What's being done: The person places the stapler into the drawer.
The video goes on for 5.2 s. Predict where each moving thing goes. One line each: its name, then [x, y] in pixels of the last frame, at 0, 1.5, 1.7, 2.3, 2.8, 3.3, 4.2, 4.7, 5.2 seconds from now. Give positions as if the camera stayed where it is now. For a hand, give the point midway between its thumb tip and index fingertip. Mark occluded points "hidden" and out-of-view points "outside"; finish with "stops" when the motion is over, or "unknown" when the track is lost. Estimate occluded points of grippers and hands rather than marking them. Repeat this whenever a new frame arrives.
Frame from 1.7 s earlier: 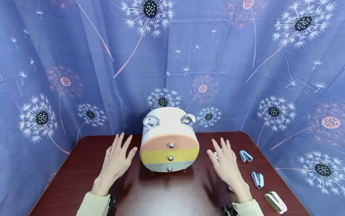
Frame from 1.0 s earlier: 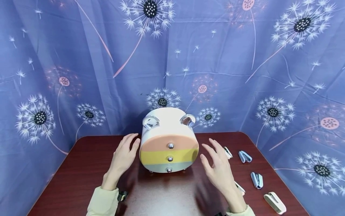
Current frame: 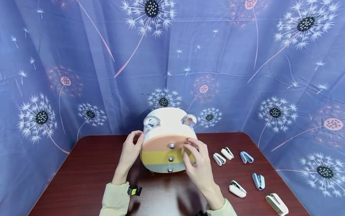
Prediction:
peach drawer with silver knob: [170, 143] [171, 144] [171, 145] [172, 149] [172, 153] [172, 156] [173, 161] stops
right hand: [186, 149] [172, 147] [172, 149] [173, 156] [173, 162] [174, 167] [175, 175] [190, 177] [222, 161]

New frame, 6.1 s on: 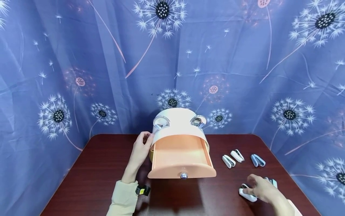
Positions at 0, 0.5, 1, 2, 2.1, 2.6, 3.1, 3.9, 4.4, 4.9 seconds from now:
pale pink mini stapler: [247, 193] [247, 192] [248, 190] [241, 158] [237, 155] [211, 146] [186, 151] [165, 157] stops
right hand: [246, 186] [244, 190] [245, 186] [237, 157] [233, 153] [207, 146] [182, 152] [164, 158] [162, 157] [163, 156]

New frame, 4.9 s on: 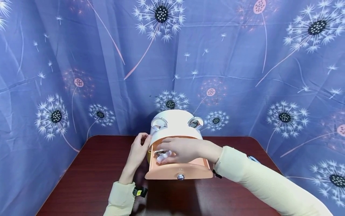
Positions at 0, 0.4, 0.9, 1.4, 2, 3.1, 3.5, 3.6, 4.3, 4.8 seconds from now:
blue and lavender mini stapler: [267, 188] [267, 188] [267, 188] hidden hidden [264, 179] [260, 169] [260, 168] [237, 158] [214, 150]
right hand: [160, 156] [176, 150] [208, 150] [244, 159] [262, 173] [265, 178] [261, 167] [259, 165] [237, 155] [214, 149]

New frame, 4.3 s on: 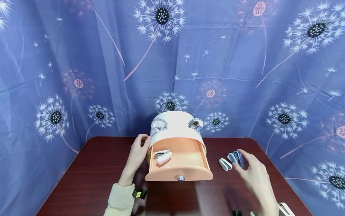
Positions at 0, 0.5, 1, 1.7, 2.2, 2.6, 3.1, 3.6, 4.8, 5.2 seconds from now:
blue and lavender mini stapler: [237, 159] [214, 151] [191, 151] [182, 153] stops
right hand: [237, 156] [214, 150] [189, 151] [180, 155] [178, 153] [179, 151] [195, 151] [227, 166] unknown

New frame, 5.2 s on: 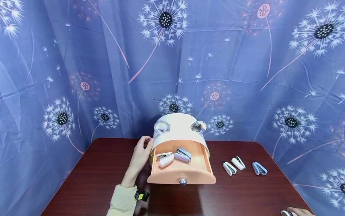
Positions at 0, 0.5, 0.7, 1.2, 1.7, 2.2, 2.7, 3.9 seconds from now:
cream white stapler: hidden hidden hidden [277, 195] [253, 172] [227, 160] [202, 159] [193, 163]

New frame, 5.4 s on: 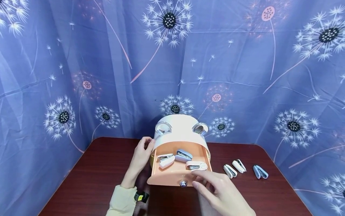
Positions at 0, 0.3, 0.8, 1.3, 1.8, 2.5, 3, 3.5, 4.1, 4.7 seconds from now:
peach drawer with silver knob: [182, 169] [182, 169] [182, 169] [183, 167] [181, 162] [181, 153] stops
right hand: [192, 180] [184, 186] [177, 191] [181, 184] [179, 174] [178, 161] [178, 156] [178, 157] [181, 167] [179, 168]

